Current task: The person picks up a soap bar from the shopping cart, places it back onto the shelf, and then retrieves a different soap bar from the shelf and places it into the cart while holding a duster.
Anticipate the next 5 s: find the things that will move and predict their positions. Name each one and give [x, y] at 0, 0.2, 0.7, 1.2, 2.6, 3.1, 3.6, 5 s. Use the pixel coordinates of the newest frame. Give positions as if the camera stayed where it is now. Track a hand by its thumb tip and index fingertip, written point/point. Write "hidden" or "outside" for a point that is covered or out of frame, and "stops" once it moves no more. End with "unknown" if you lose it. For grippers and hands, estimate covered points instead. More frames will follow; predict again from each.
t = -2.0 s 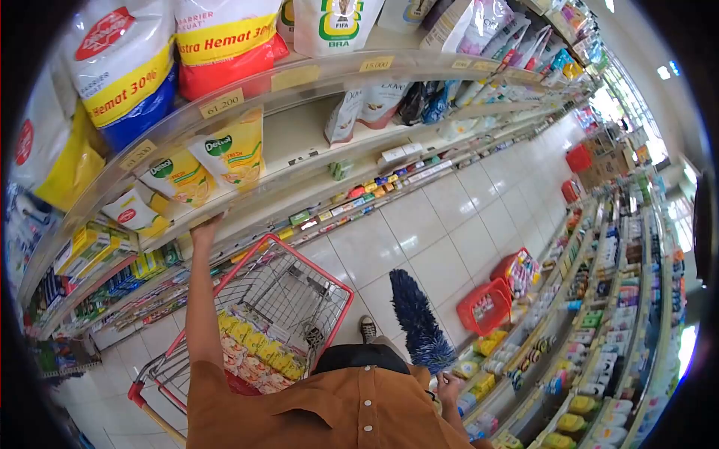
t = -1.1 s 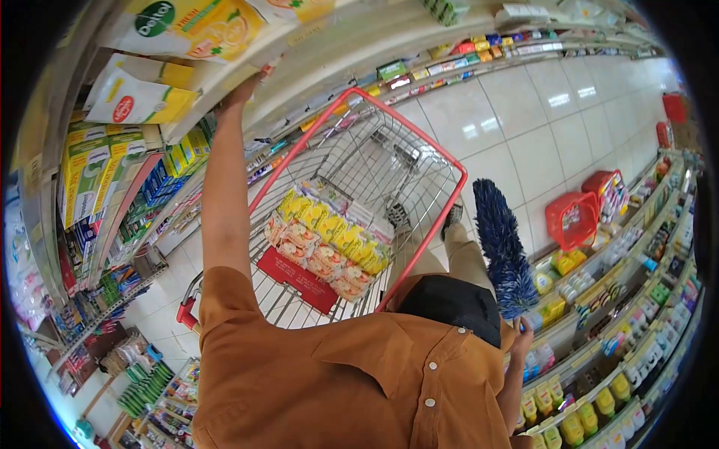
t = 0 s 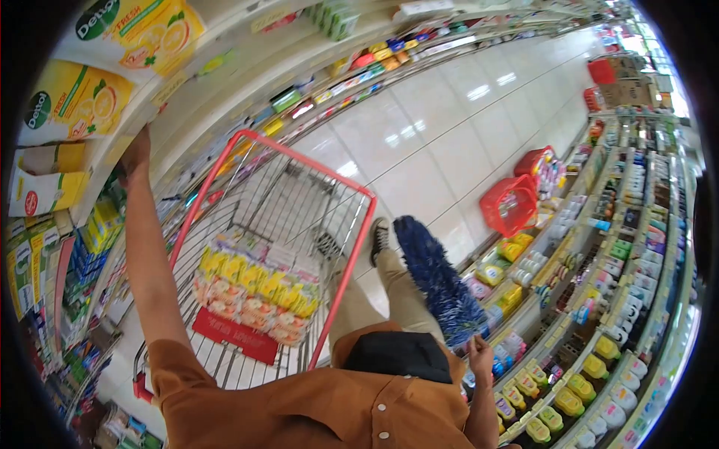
blue feather duster: [438, 283] [437, 277] [436, 272] [434, 269] [428, 271] stops
left hand: [147, 113]/[132, 105] [149, 118]/[133, 107] [143, 138]/[133, 126] [128, 151]/[118, 141] [129, 149]/[116, 142] [126, 143]/[109, 133] [131, 143]/[119, 127] [158, 120]/[148, 102]
right hand: [470, 341]/[476, 338] [470, 338]/[476, 334] [472, 332]/[479, 328] [471, 330]/[478, 326] [466, 326]/[469, 324] [466, 326]/[472, 323] [464, 324]/[470, 320] [463, 324]/[465, 321]

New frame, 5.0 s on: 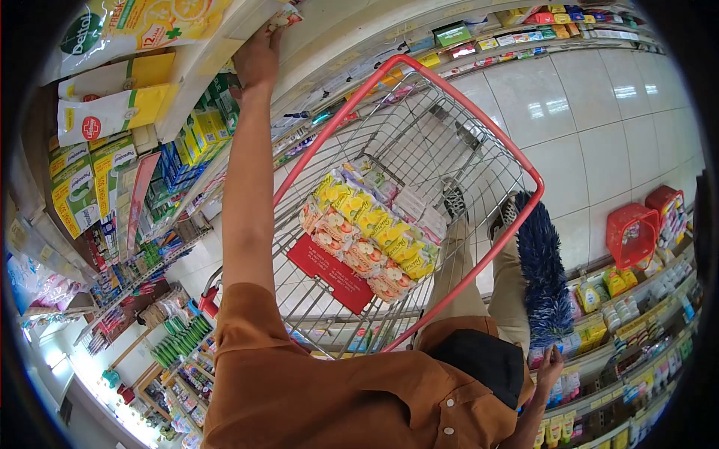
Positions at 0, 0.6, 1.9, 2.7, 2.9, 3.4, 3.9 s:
blue feather duster: [544, 273] [547, 270] [578, 227] [617, 196] [602, 233] [583, 312] [590, 309]
peach Harmony soap bar: hidden hidden [356, 256] [427, 320] [471, 335] hidden hidden
left hand: [284, 29]/[270, 9] [282, 22]/[248, 13] [374, 255]/[343, 260] [428, 322]/[423, 297] [426, 354]/[466, 315] [412, 404]/[469, 360] [413, 430]/[464, 360]
right hand: [549, 349]/[552, 346] [550, 347]/[556, 345] [575, 297]/[571, 299] [628, 289]/[627, 290] [645, 304]/[647, 302] [657, 335]/[663, 328] [658, 333]/[664, 328]

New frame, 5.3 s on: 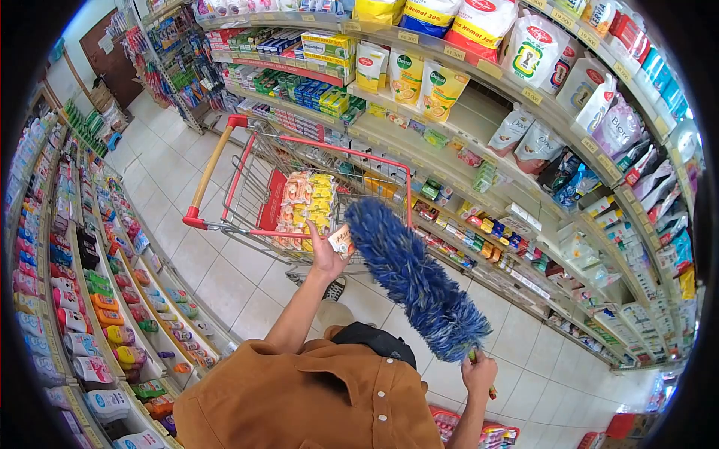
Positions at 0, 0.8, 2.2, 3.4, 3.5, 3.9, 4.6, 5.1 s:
blue feather duster: [416, 281] [433, 282] [408, 290] [449, 311] [445, 315] [504, 282] [569, 253] [570, 245]
peach Harmony soap bar: [342, 241] [356, 235] [337, 241] [379, 214] [380, 206] [406, 190] [437, 190] [432, 191]
left hand: [305, 221]/[353, 216] [348, 228]/[350, 224] [320, 219]/[357, 220] [382, 216]/[377, 211] [384, 210]/[378, 204] [405, 196]/[403, 189] [431, 194]/[442, 189] [426, 192]/[441, 181]
right hand: [465, 357]/[472, 357] [464, 358]/[468, 362] [462, 360]/[469, 364] [437, 377]/[435, 382] [429, 378]/[427, 384] [425, 322]/[429, 329] [453, 220]/[452, 223] [453, 222]/[454, 223]

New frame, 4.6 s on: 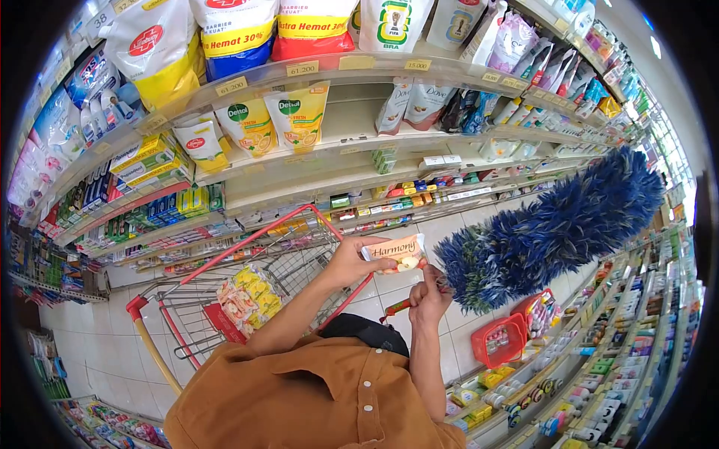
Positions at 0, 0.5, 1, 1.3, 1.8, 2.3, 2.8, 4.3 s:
blue feather duster: [550, 232] [552, 232] [550, 258] [546, 255] [557, 306] [520, 325] [479, 364] [456, 355]
peach Harmony soap bar: [394, 254] [399, 268] [409, 267] [408, 261] [298, 220] [271, 190] hidden hidden
left hand: [395, 266]/[395, 245] [396, 276]/[396, 247] [385, 249]/[386, 253] [383, 235]/[383, 239] [287, 208]/[287, 212] [270, 186]/[261, 183] [261, 172]/[255, 158] [231, 163]/[236, 150]
right hand: [428, 267]/[426, 267] [435, 274]/[432, 271] [440, 268]/[437, 273] [439, 267]/[436, 273] [488, 300]/[476, 307] [466, 352]/[460, 354] [437, 396]/[430, 400] [425, 400]/[420, 407]

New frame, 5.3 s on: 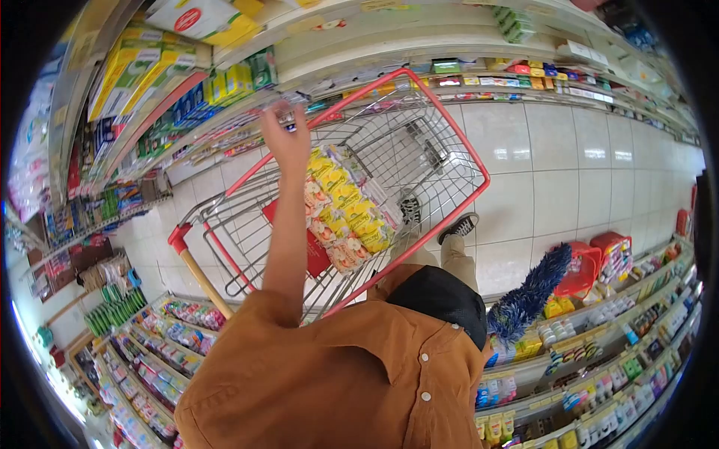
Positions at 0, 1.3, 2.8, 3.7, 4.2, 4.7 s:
blue feather duster: [529, 295] [547, 229] [543, 264] [542, 247] [542, 248] [541, 255]
peach Harmony soap bar: hidden [338, 238] hidden [461, 338] [449, 325] [448, 327]
left hand: [305, 109]/[292, 106] [355, 243]/[342, 240] [396, 335]/[481, 265] [388, 370]/[470, 298] [379, 351]/[449, 291] [382, 356]/[445, 291]
right hand: [490, 334]/[485, 339] [530, 283]/[526, 288] [594, 319]/[596, 315] [593, 308]/[598, 299] stops

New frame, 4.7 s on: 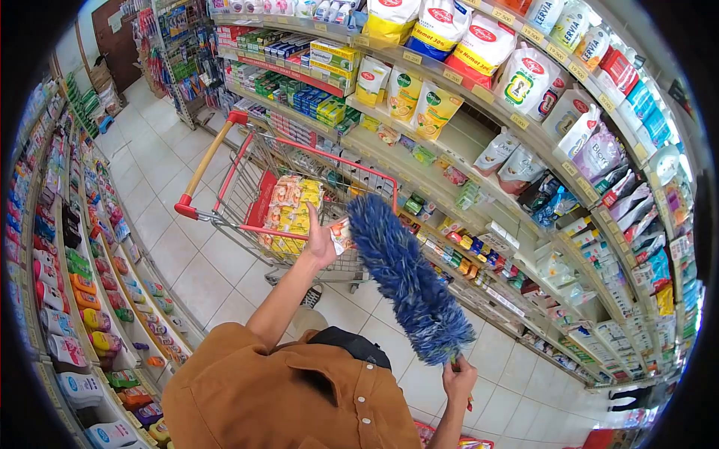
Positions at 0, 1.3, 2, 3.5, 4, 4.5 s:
blue feather duster: [408, 281] [400, 285] [396, 291] [380, 354] [370, 362] [366, 362]
peach Harmony soap bar: [340, 236] hidden [377, 224] [381, 148] [388, 147] [389, 148]
left hand: [306, 202]/[356, 211] [341, 210]/[372, 213] [319, 208]/[365, 217] [387, 136]/[384, 140] [396, 139]/[389, 135] [392, 145]/[389, 136]
right hand: [446, 363]/[453, 358] [450, 360]/[457, 358] [454, 361]/[461, 355] [332, 386]/[323, 390] [311, 389]/[303, 394] [312, 386]/[306, 391]

